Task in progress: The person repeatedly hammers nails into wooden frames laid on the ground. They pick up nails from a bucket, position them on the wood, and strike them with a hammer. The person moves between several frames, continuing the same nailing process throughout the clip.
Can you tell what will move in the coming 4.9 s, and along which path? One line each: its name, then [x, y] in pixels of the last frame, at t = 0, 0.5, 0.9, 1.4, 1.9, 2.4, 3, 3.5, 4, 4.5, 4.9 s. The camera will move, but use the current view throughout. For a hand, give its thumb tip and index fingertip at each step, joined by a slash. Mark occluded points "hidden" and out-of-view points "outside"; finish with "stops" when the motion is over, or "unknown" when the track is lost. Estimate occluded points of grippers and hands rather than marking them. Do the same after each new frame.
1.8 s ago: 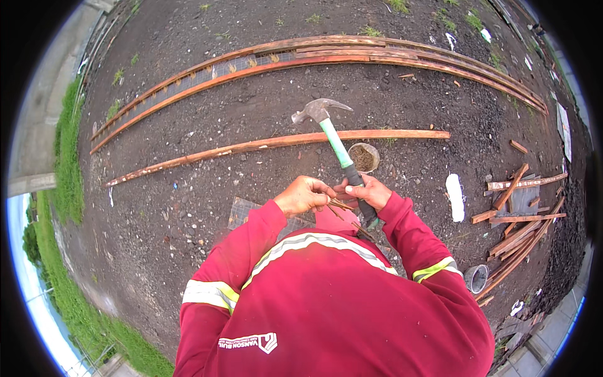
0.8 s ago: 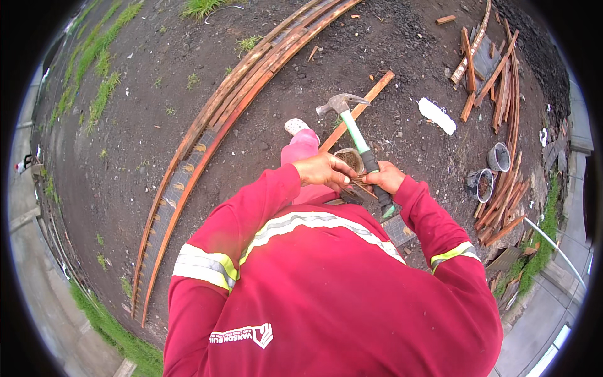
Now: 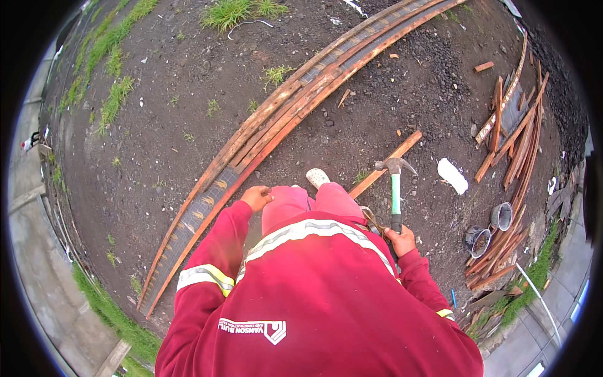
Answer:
claw hammer with green and black handle: [396, 200] [401, 193] [396, 198] [434, 184] [423, 93] [383, 68] [404, 52] [430, 67] [411, 68] [394, 67] [380, 58]
bunch of rusty nails: [376, 225] [377, 219] [376, 221] [398, 167] [415, 112] [388, 91] [414, 70] hidden hidden hidden hidden
single nail: hidden hidden hidden hidden hidden hidden [373, 77] [334, 67] [310, 62] [306, 78] [315, 79]
left hand: [272, 198]/[269, 191] [246, 212]/[245, 210] [244, 214]/[242, 211] [249, 186]/[249, 185] [317, 123]/[317, 120] [386, 76]/[389, 82] [371, 74]/[368, 79] [335, 65]/[332, 67] [315, 63]/[314, 65] [309, 76]/[309, 78] [318, 79]/[316, 82]
right hand: [386, 230]/[386, 228] [386, 218]/[385, 218] [385, 216]/[380, 219] [423, 198]/[421, 198] [420, 114]/[421, 117] [394, 85]/[391, 88] [412, 65]/[413, 69] [436, 75]/[439, 80] [421, 76]/[425, 80] [403, 72]/[407, 76] [390, 65]/[392, 66]

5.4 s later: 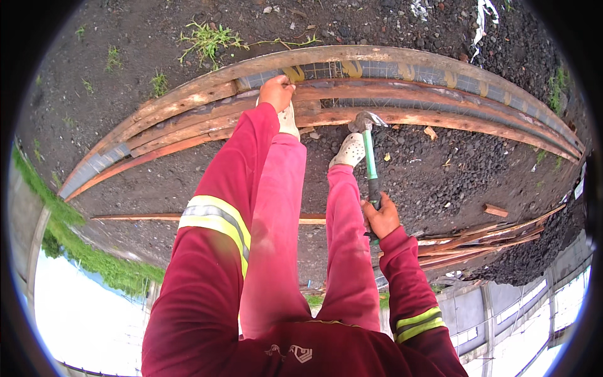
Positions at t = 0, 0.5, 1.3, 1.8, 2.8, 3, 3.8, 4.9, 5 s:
claw hammer with green and black handle: [371, 168] [375, 148] [363, 122] [332, 106] [335, 100] [350, 72] [342, 79] hidden outside
single nail: [289, 85] [302, 78] [302, 80] [305, 81] [308, 85] [308, 84] [302, 85] hidden hidden
left hand: [293, 86]/[288, 85] [305, 80]/[305, 74] [303, 80]/[301, 77] [305, 81]/[303, 79] [307, 85]/[306, 84] [308, 83]/[306, 82] [302, 83]/[300, 80] [251, 117]/[258, 112] [250, 117]/[257, 111]
right hand: [362, 202]/[368, 200] [366, 188]/[371, 185] [358, 168]/[363, 163] [339, 143]/[350, 132] [341, 132]/[349, 124] [344, 122]/[350, 115] [347, 131]/[353, 119] outside [346, 43]/[359, 41]

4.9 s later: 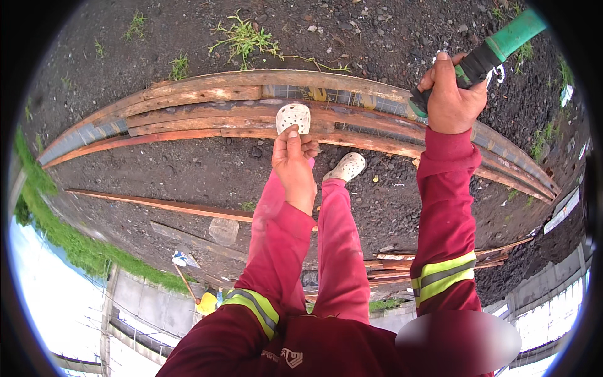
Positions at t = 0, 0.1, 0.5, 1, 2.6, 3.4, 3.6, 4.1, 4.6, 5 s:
claw hammer with green and black handle: [509, 40] [445, 71] [512, 30] [508, 25] [347, 126] [429, 212] [430, 226] [388, 251] [376, 238] [399, 227]
left hand: [291, 133]/[296, 128] [290, 132]/[294, 127] [279, 138]/[286, 131] [278, 141]/[285, 134] [272, 148]/[281, 140] [237, 291]/[234, 281] [242, 327]/[238, 319] [223, 305]/[213, 297] [213, 301]/[207, 295] [202, 312]/[195, 308]
right hand: [438, 63]/[445, 70] [388, 96]/[398, 97] [446, 49]/[452, 58] [450, 64]/[455, 73] [349, 159]/[352, 151] [422, 236]/[426, 238] [420, 248]/[422, 251] [376, 267]/[376, 268] [367, 258]/[366, 260] [387, 270]/[391, 267]

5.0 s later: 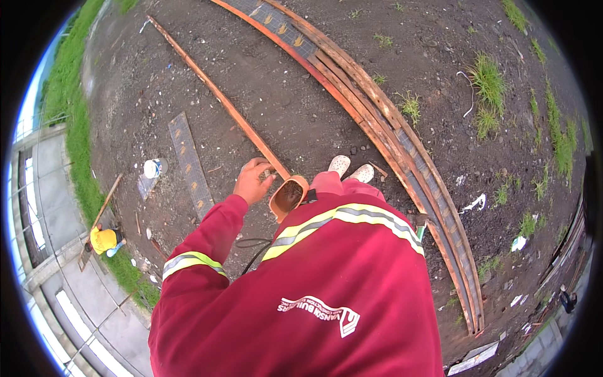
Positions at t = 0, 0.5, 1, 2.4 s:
claw hammer with green and black handle: [420, 233] [397, 234] [367, 218] [333, 36]
left hand: [272, 177]/[272, 168] [261, 154]/[260, 147] [255, 95]/[257, 91] [301, 29]/[306, 26]
right hand: [395, 267]/[393, 271] [378, 267]/[381, 269] [335, 240]/[343, 237] [316, 38]/[315, 39]

